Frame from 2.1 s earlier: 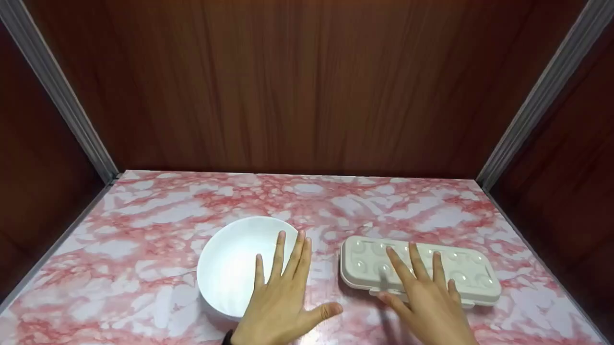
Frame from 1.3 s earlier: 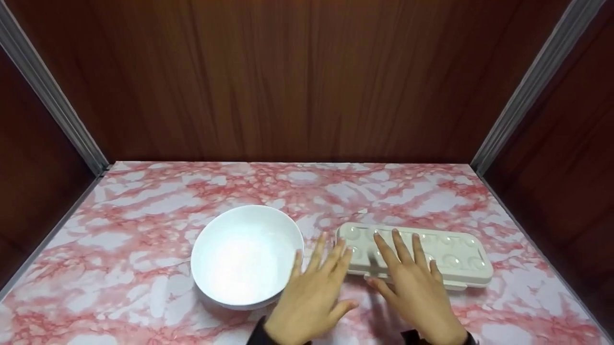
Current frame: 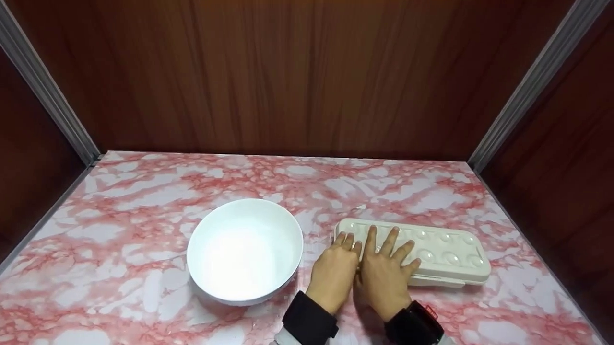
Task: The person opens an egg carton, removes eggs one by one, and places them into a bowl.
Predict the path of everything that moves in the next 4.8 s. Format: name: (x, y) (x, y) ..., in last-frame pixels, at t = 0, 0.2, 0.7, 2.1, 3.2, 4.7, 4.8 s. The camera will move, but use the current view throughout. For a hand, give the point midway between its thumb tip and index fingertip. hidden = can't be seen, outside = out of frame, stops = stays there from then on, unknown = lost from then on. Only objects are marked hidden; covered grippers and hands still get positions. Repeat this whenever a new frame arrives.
beige plastic egg carton: (413, 253) (413, 254) (412, 253) (409, 253) (410, 248) (413, 232) (412, 232)
left hand: (361, 246) (361, 244) (360, 245) (359, 246) (363, 241) (353, 194) (353, 193)
right hand: (368, 246) (369, 246) (378, 254) (452, 254) (478, 253) (477, 193) (475, 189)

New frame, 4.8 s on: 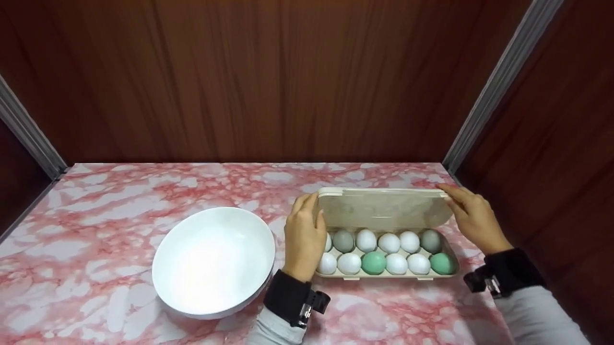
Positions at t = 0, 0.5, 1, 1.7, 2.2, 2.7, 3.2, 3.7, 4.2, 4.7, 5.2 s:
left hand: (325, 198) (327, 197) (329, 204) (329, 211) (266, 243) (225, 295) (218, 304) (219, 310) stops
right hand: (444, 189) (444, 187) (452, 191) (463, 203) (464, 218) (398, 233) (330, 250) (324, 257) (323, 256) (322, 254) (320, 248)

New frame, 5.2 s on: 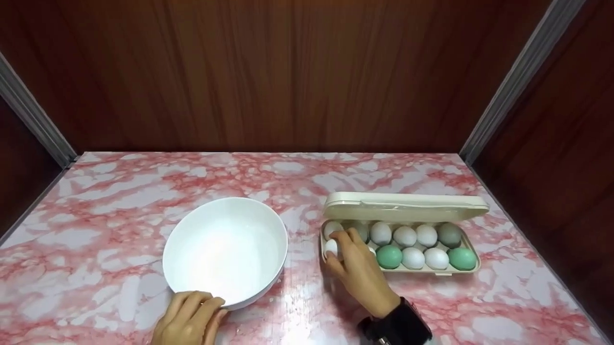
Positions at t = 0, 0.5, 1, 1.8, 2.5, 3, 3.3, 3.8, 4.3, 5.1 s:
white egg: (333, 249) (334, 243) (337, 242) (333, 240) (291, 220) (243, 200) (235, 190) (226, 204) (228, 219) (236, 244)
right hand: (333, 241) (337, 236) (337, 233) (333, 233) (287, 215) (243, 196) (224, 192) (218, 210) (223, 226) (221, 239)

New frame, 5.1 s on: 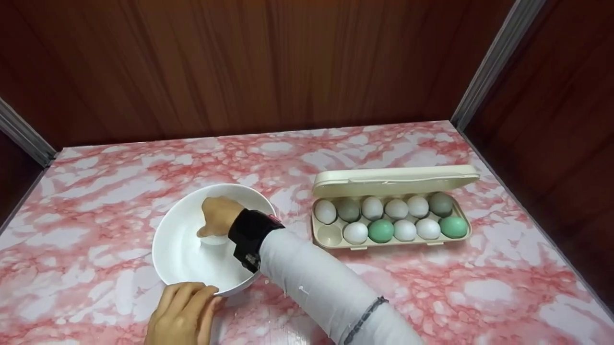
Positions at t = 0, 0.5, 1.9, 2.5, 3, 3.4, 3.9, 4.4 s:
white egg: (213, 237) (217, 252) stops
right hand: (211, 226) (215, 203) (321, 202) (330, 213) (328, 206) (327, 207) (329, 206) (326, 201)

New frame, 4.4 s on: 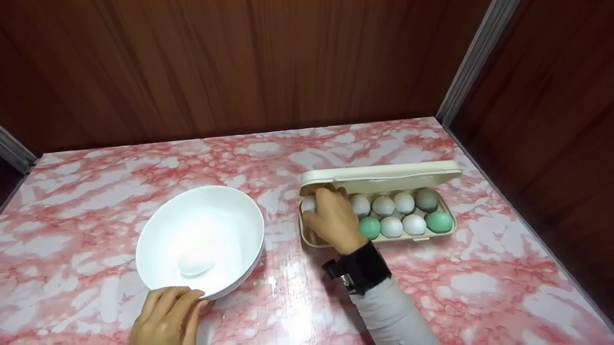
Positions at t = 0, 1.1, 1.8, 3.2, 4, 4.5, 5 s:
white egg: (309, 206) (296, 211) (273, 216) (188, 202) (182, 206) (191, 212) (203, 241)
right hand: (312, 201) (298, 207) (273, 214) (194, 202) (188, 206) (197, 210) (206, 223)

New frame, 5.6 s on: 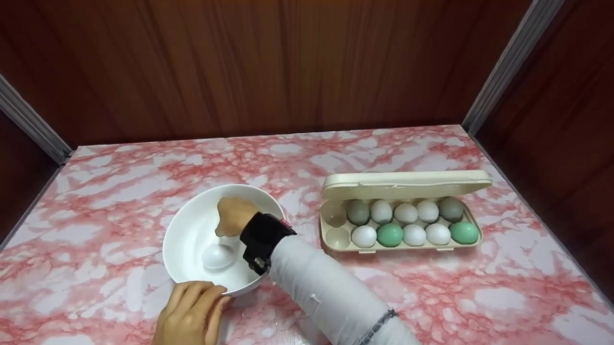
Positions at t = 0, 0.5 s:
right hand: (230, 225) (232, 196)

